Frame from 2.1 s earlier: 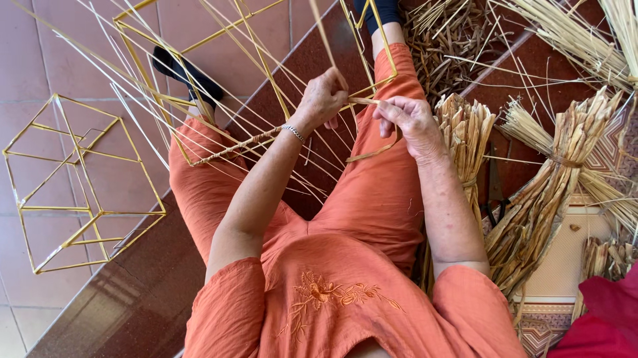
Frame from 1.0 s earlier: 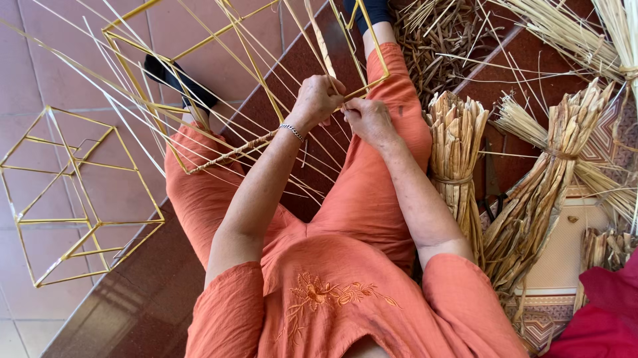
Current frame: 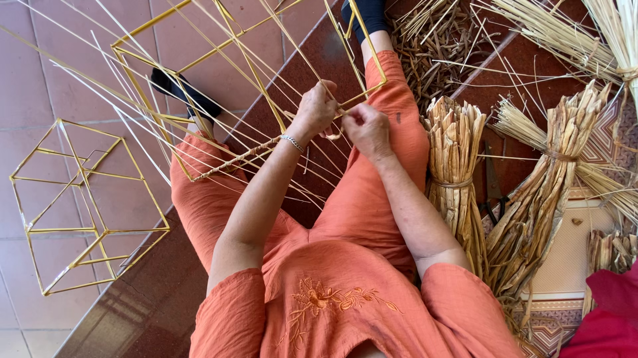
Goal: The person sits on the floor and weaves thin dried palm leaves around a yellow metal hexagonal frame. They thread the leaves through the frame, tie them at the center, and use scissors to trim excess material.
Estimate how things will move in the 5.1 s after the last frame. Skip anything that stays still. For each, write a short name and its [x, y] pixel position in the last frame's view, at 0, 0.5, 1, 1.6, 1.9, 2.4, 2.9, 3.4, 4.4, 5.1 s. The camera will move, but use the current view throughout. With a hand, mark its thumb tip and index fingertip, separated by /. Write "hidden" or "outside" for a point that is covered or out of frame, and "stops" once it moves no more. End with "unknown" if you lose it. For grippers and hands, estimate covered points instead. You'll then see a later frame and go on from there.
flat dried palm leaf strip: [339, 117] [378, 100] [349, 57] [345, 113] [343, 113] [367, 82] [357, 104] [363, 119] [368, 115] [359, 114]
thin pale reed: hidden hidden hidden hidden hidden hidden hidden hidden [175, 185] [61, 223]
left hand: [331, 101]/[331, 88] [344, 109]/[338, 87] [343, 109]/[345, 103] [338, 111]/[342, 103] [334, 111]/[336, 92] [341, 109]/[337, 94] [345, 109]/[349, 109] [256, 135]/[259, 118] [184, 206]/[187, 206] [71, 217]/[48, 221]
right hand: [344, 113]/[347, 116] [377, 94]/[386, 94] [341, 35]/[353, 30] [351, 122]/[352, 119] [347, 120]/[350, 123] [361, 65]/[378, 63] [361, 93]/[368, 98] [372, 115]/[379, 122] [373, 131]/[384, 116] [356, 117]/[359, 112]

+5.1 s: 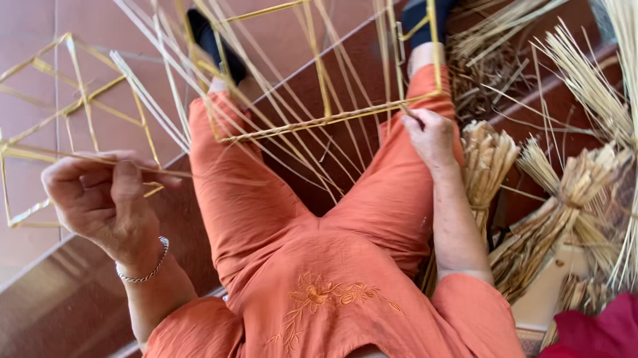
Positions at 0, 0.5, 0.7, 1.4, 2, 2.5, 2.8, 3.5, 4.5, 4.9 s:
flat dried palm leaf strip: [409, 113] [406, 119] [401, 114] [468, 70] [428, 82] [429, 87] [432, 88] [504, 110] [425, 91] [410, 94]
thin pale reed: [120, 162] [483, 12] [491, 34] [472, 42] [468, 35] [455, 30] [464, 28] [486, 24] [477, 31] [482, 33]
left hand: [130, 157]/[109, 156] [396, 51]/[396, 45] [395, 83]/[395, 78] [403, 103]/[401, 102] [404, 98]/[402, 96] [399, 92]/[397, 93] [402, 93]/[399, 94] [407, 97]/[404, 98] [399, 87]/[394, 86] [395, 94]/[395, 90]
right hand: [405, 116]/[408, 111] [405, 120]/[408, 117] [402, 121]/[405, 117] [466, 65]/[477, 66] [407, 99]/[408, 98] [404, 105]/[408, 100] [410, 103]/[420, 89] [549, 127]/[566, 98] [404, 127]/[409, 121] [408, 88]/[423, 97]

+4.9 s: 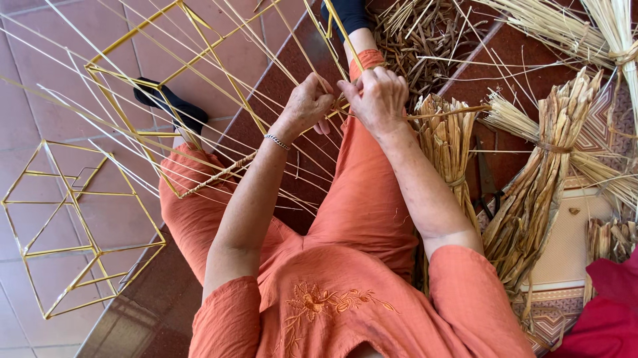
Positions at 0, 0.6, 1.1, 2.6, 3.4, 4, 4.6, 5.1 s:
flat dried palm leaf strip: [349, 89] [335, 44] [338, 55] [359, 126] [366, 130] [359, 114] [349, 60] [360, 102]
thin pale reed: [297, 45] [303, 42] [309, 41] [255, 101] [255, 101] [255, 101] hidden hidden
left hand: [328, 96]/[327, 91] [336, 102]/[338, 99] [335, 103]/[338, 99] [324, 140]/[323, 124] [314, 142]/[317, 115] [333, 95]/[334, 88] [344, 104]/[343, 94] [343, 106]/[353, 99]
right hand: [345, 84]/[363, 88] [330, 64]/[335, 71] [334, 115]/[345, 114] [341, 122]/[349, 117] [336, 152]/[333, 148] [364, 112]/[358, 110] [357, 22]/[359, 6] [365, 104]/[366, 99]

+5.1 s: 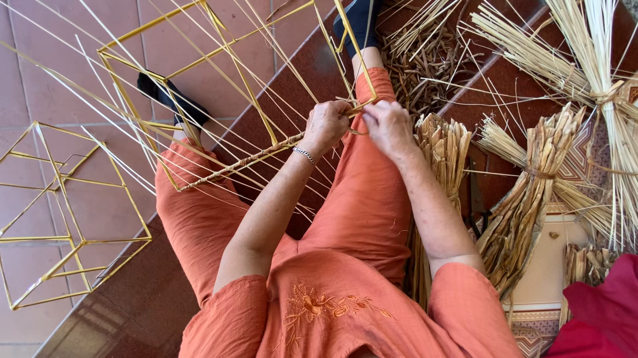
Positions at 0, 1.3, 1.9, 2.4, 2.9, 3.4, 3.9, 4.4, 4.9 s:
yellow metal frame with reed spokes: [241, 74] [242, 75] [228, 72] stops
flat dried palm leaf strip: [359, 114] [363, 104] [352, 118] [371, 132] [369, 125] [374, 121] [366, 113] [363, 120] [357, 124]
thin pale reed: hidden hidden hidden hidden hidden [189, 215] [100, 223] [182, 108] [319, 37]
left hand: [343, 116]/[353, 110] [348, 115]/[352, 111] [284, 148]/[285, 130] [154, 203]/[155, 204] [184, 195]/[182, 195] [181, 211]/[186, 210] [105, 231]/[104, 230] [219, 105]/[196, 101] [336, 82]/[328, 75]
right hand: [363, 117]/[365, 112] [372, 71]/[367, 94] [357, 120]/[368, 124] [377, 135]/[391, 139] [375, 130]/[385, 140] [382, 129]/[393, 137] [378, 113]/[384, 118] [378, 131]/[383, 136] [375, 131]/[379, 138]

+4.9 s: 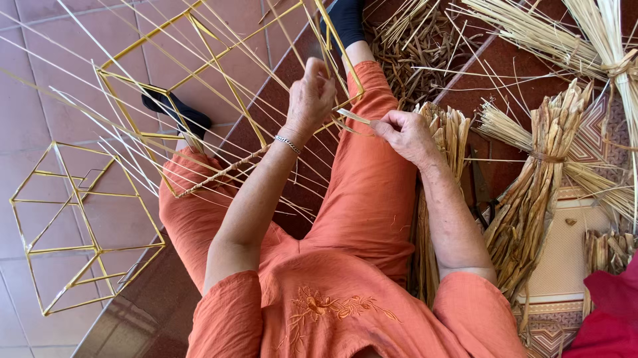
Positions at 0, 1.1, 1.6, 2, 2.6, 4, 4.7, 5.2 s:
flat dried palm leaf strip: [357, 118] [367, 99] [348, 69] [343, 69] [350, 113] [354, 91] [359, 111] [356, 92]
thin pale reed: [311, 35] [325, 41] stops
left hand: [332, 78]/[323, 71] [340, 103]/[336, 98] [345, 105]/[347, 99] [343, 110]/[340, 109] [338, 106]/[341, 103] [351, 108]/[352, 103] [349, 114]/[347, 94] [354, 110]/[353, 94]
right hand: [375, 124]/[380, 131] [366, 63]/[357, 71] [349, 118]/[350, 111] [350, 116]/[352, 119] [348, 119]/[350, 121] [348, 56]/[358, 54] [369, 114]/[371, 113] [350, 69]/[358, 63]

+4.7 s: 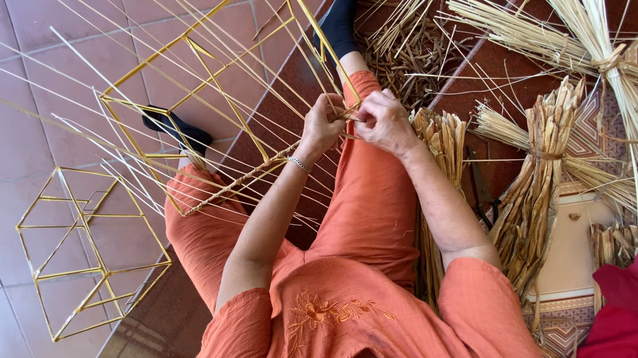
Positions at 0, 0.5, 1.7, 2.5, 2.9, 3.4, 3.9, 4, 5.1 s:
yellow metal frame with reed spokes: [231, 97] [230, 95] [211, 97] [211, 97] [211, 97] [211, 97] [211, 97] [211, 97] [221, 104]
flat dried palm leaf strip: [351, 115] [347, 98] [352, 112] [390, 105] [393, 106] [380, 106] [351, 112] [347, 114] [353, 113]
thin pale reed: hidden hidden hidden [167, 198] [170, 202] [122, 241] [27, 148] [185, 62] [309, 55]
left hand: [342, 119]/[339, 101] [346, 116]/[344, 100] [250, 160]/[257, 150] [207, 217]/[202, 222] [200, 230]/[193, 231] [142, 246]/[141, 251] [161, 146]/[143, 148] [237, 75]/[227, 77] [332, 106]/[332, 101]
right hand: [361, 118]/[363, 117] [340, 76]/[347, 69] [354, 112]/[365, 120] [398, 102]/[408, 114] [400, 105]/[409, 116] [388, 104]/[394, 110] [362, 112]/[363, 117] stops

